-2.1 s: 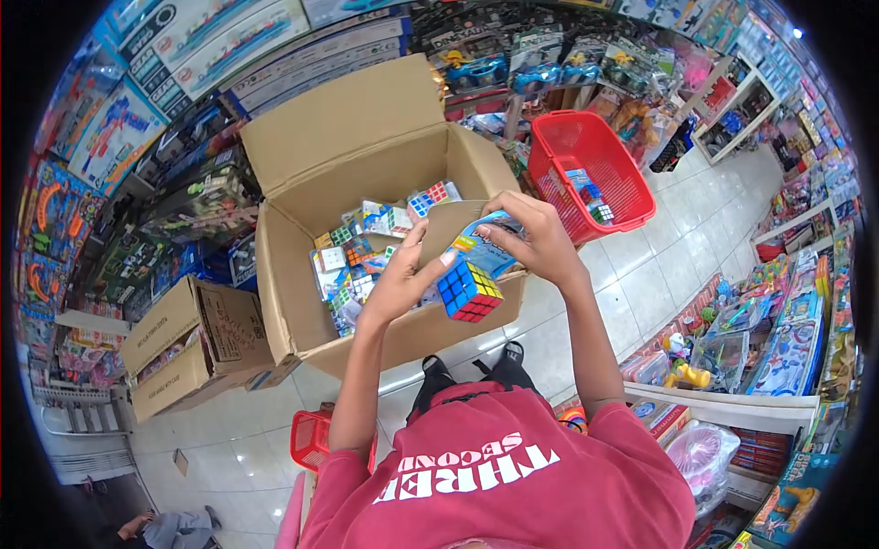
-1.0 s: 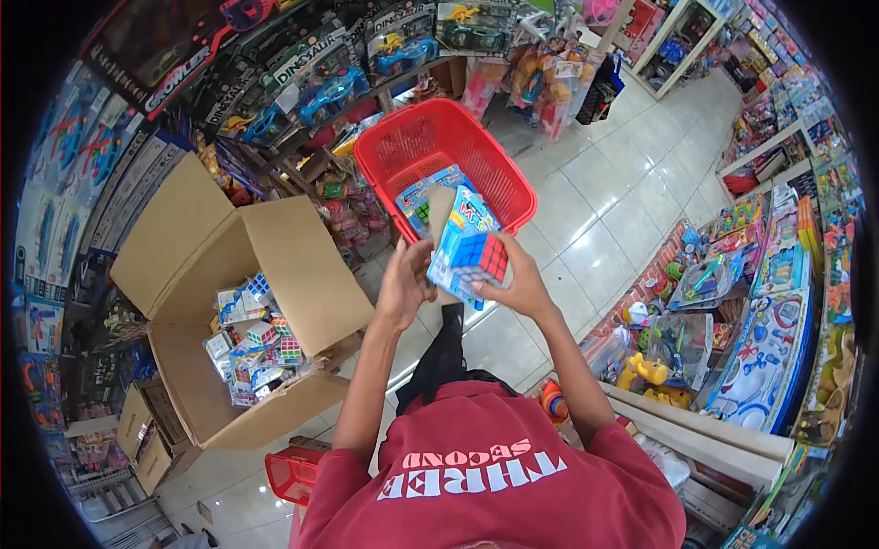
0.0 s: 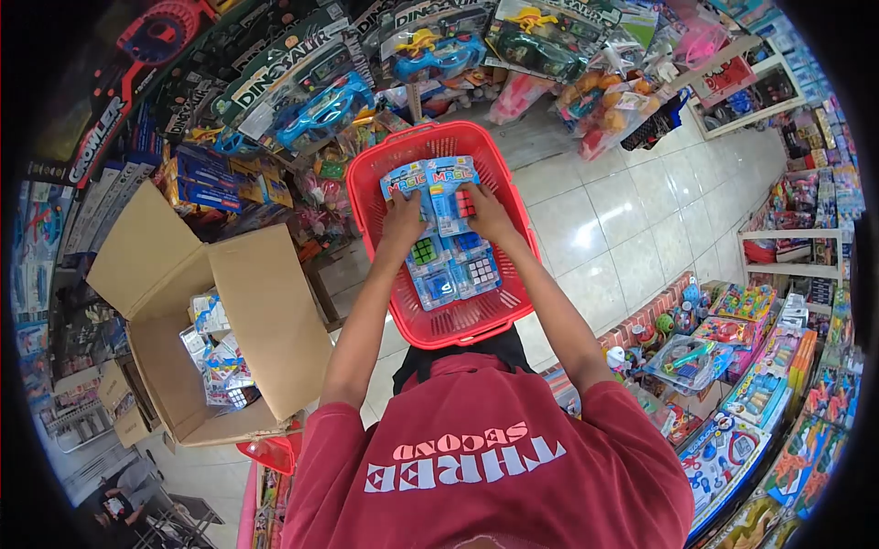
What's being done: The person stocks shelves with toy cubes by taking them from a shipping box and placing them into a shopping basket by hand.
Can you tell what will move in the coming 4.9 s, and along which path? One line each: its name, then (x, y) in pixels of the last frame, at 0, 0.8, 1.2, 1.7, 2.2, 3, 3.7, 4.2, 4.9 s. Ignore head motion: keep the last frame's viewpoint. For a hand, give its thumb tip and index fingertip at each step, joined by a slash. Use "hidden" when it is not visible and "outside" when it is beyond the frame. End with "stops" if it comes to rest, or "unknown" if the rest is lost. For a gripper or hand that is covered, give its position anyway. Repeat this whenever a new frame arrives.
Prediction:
left hand: (426, 227)/(416, 192) (426, 232)/(415, 201) (429, 229)/(415, 196) (431, 219)/(409, 189) (427, 213)/(397, 188) (427, 215)/(395, 195) (436, 359)/(447, 357) (446, 383)/(439, 380) (374, 417)/(374, 416)
right hand: (472, 217)/(464, 187) (445, 221)/(440, 184) (437, 218)/(437, 182) (437, 220)/(436, 182) (439, 219)/(434, 175) (437, 217)/(439, 180) (485, 316)/(481, 315) (470, 365)/(469, 365) (427, 382)/(431, 379)

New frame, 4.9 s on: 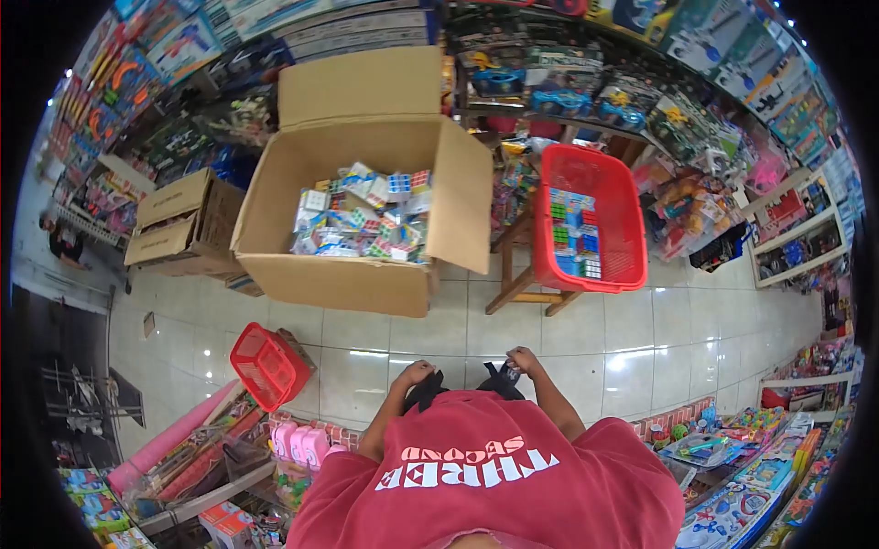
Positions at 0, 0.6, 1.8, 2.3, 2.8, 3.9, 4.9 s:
blue carded puzzle cube pack: hidden (325, 201) (348, 180) (313, 152) (310, 154) (286, 167) (299, 176)
left hand: (435, 368)/(431, 370) (323, 309)/(334, 310) (349, 192)/(355, 188) (304, 155)/(306, 155) (291, 157)/(300, 157) (288, 155)/(291, 158) (302, 170)/(313, 174)
right hand: (505, 353)/(506, 355) (353, 335)/(355, 335) (355, 190)/(360, 176) (368, 176)/(371, 156) (345, 144)/(343, 132) (321, 215)/(325, 199) (327, 153)/(332, 152)

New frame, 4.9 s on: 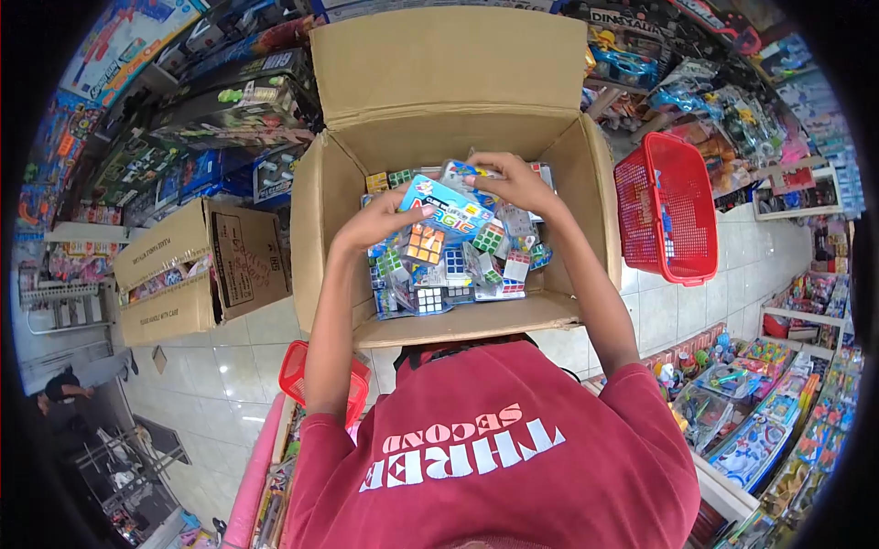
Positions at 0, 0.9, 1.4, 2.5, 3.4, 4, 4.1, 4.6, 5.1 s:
blue carded puzzle cube pack: (438, 224) (522, 305) (667, 331) (679, 204) (698, 199) (680, 239) (676, 241) stops
clear cube pack with white face: (470, 183) (554, 234) (687, 327) (661, 243) (704, 241) (675, 240) (676, 240) (671, 240) (665, 242)
left hand: (432, 210)/(438, 206) (514, 265)/(529, 260) (667, 303)/(669, 300) (675, 182)/(673, 182) (681, 179)/(680, 181) (662, 265)/(657, 243) stops
right hand: (468, 180)/(467, 172) (563, 294)/(550, 254) (699, 344)/(689, 316) (661, 261)/(669, 238) (710, 221)/(709, 199) (677, 258)/(681, 236) (672, 261)/(676, 235) (672, 261)/(671, 240) (670, 261)/(670, 239)

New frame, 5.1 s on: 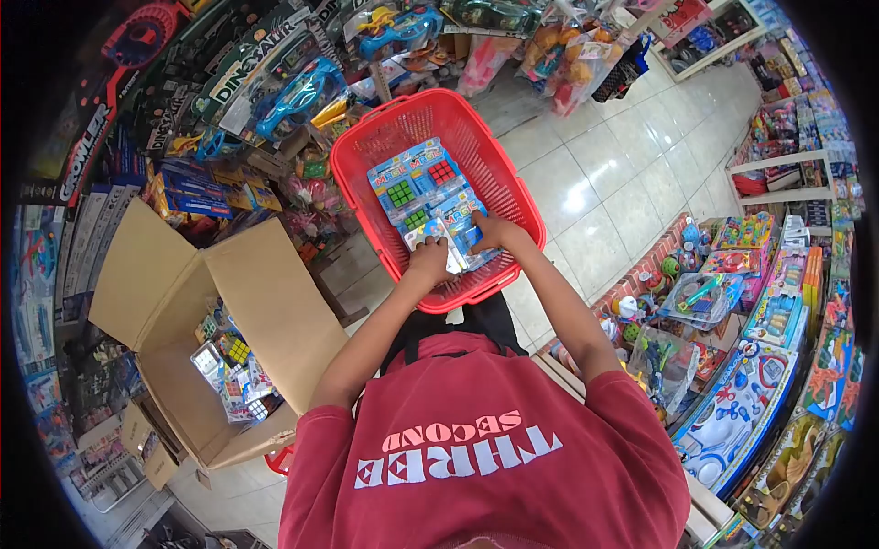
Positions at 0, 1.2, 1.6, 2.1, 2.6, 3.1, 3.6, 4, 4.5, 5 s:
white cube pack with red face: hidden hidden hidden (249, 304) (249, 304) (249, 314) (219, 345) (213, 357) (208, 383) (214, 400)
clear cube pack with yellow face: hidden hidden hidden (235, 297) (235, 297) (235, 297) (235, 297) (233, 297) (243, 314) (206, 371)
left hand: (453, 283)/(439, 245) (424, 377)/(425, 377) (394, 408)/(394, 408) (318, 454)/(319, 450) (201, 449)/(204, 441) (226, 374)/(221, 353) (205, 372)/(193, 349) (195, 378)/(197, 365) (183, 391)/(189, 385) (178, 408)/(185, 395)
right hand: (472, 256)/(475, 220) (506, 377)/(508, 372) (474, 389)/(476, 381) (340, 442)/(344, 432) (224, 412)/(229, 399) (253, 346)/(267, 343) (190, 349)/(213, 358) (207, 330)/(215, 303) (222, 330)/(222, 309) (184, 400)/(185, 378)

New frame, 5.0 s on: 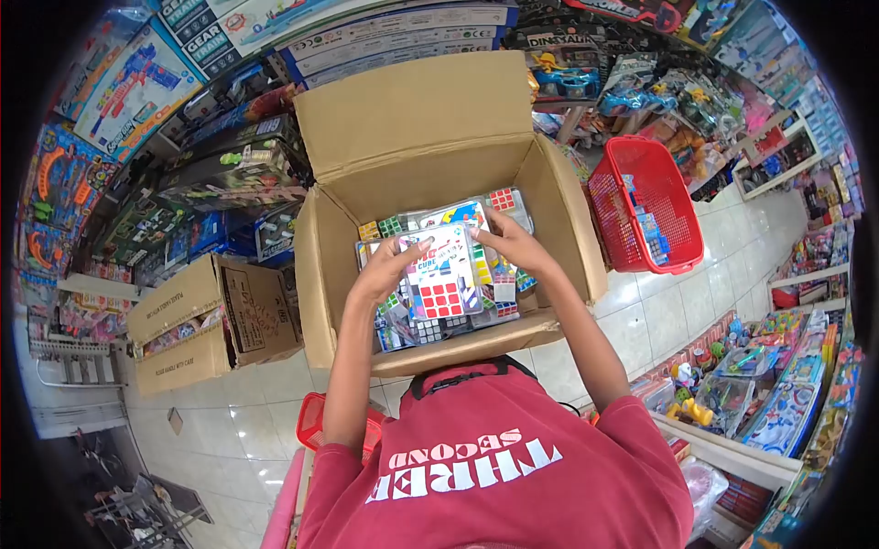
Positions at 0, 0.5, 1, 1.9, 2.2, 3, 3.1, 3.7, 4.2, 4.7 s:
white cube pack with red face: (441, 276) (455, 319) (570, 321) (663, 283) (632, 222) (617, 207) (618, 207) (622, 208) (622, 207) (631, 190)
clear cube pack with yellow face: (461, 236) (492, 273) (609, 284) (695, 254) (678, 198) (640, 198) (635, 205) stops
left hand: (426, 246)/(434, 241) (447, 292)/(457, 285) (590, 292)/(594, 292) (679, 255)/(678, 257) (641, 194)/(641, 194) (621, 180)/(621, 181) (622, 179)/(622, 181) (626, 180)/(626, 180) (628, 180)/(627, 182) (636, 164)/(635, 165)
right hand: (471, 232)/(467, 217) (516, 306)/(524, 269) (629, 327)/(638, 289) (710, 266)/(714, 256) (692, 200)/(695, 190) (646, 197)/(635, 181) (640, 203)/(630, 190) (642, 210)/(639, 198) (638, 230)/(639, 219) (663, 186)/(659, 182)

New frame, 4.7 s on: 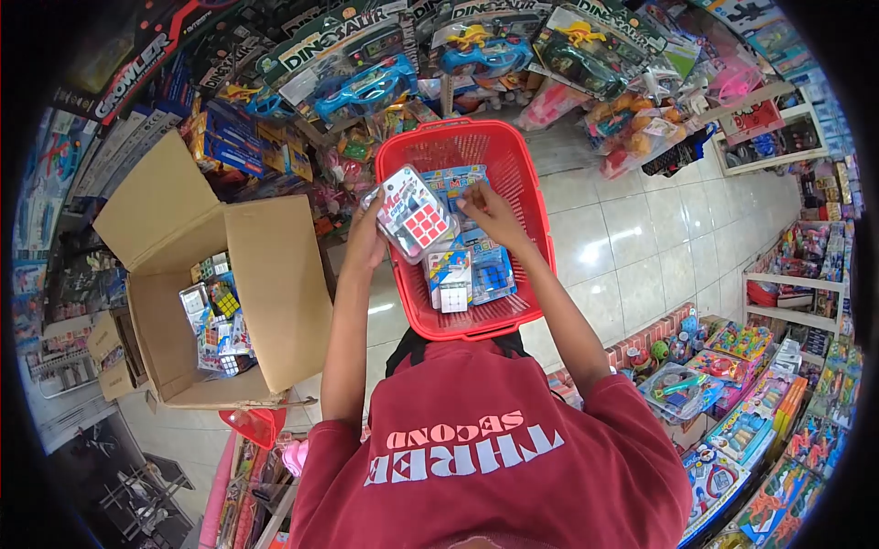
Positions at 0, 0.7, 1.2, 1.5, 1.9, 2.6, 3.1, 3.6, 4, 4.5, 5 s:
white cube pack with red face: (413, 214) (454, 174) (431, 185) (430, 185) (439, 178) (427, 188) (434, 183) (428, 189) stops
left hand: (381, 191)/(391, 189) (460, 254)/(456, 238) (456, 283)/(452, 250) (457, 283)/(448, 252) (454, 262)/(444, 231) (452, 260)/(442, 226) (454, 258)/(442, 224) (454, 257)/(443, 225) (452, 253)/(442, 222) (451, 259)/(441, 222) (441, 263)/(441, 227)
right hand: (459, 210)/(468, 197) (453, 197)/(469, 168) (426, 210)/(444, 176) (424, 211)/(443, 172) (432, 202)/(455, 173) (418, 214)/(434, 176) (427, 202)/(443, 175) (422, 209)/(437, 178) (431, 206)/(437, 183) (457, 209)/(469, 196) (457, 252)/(471, 247)

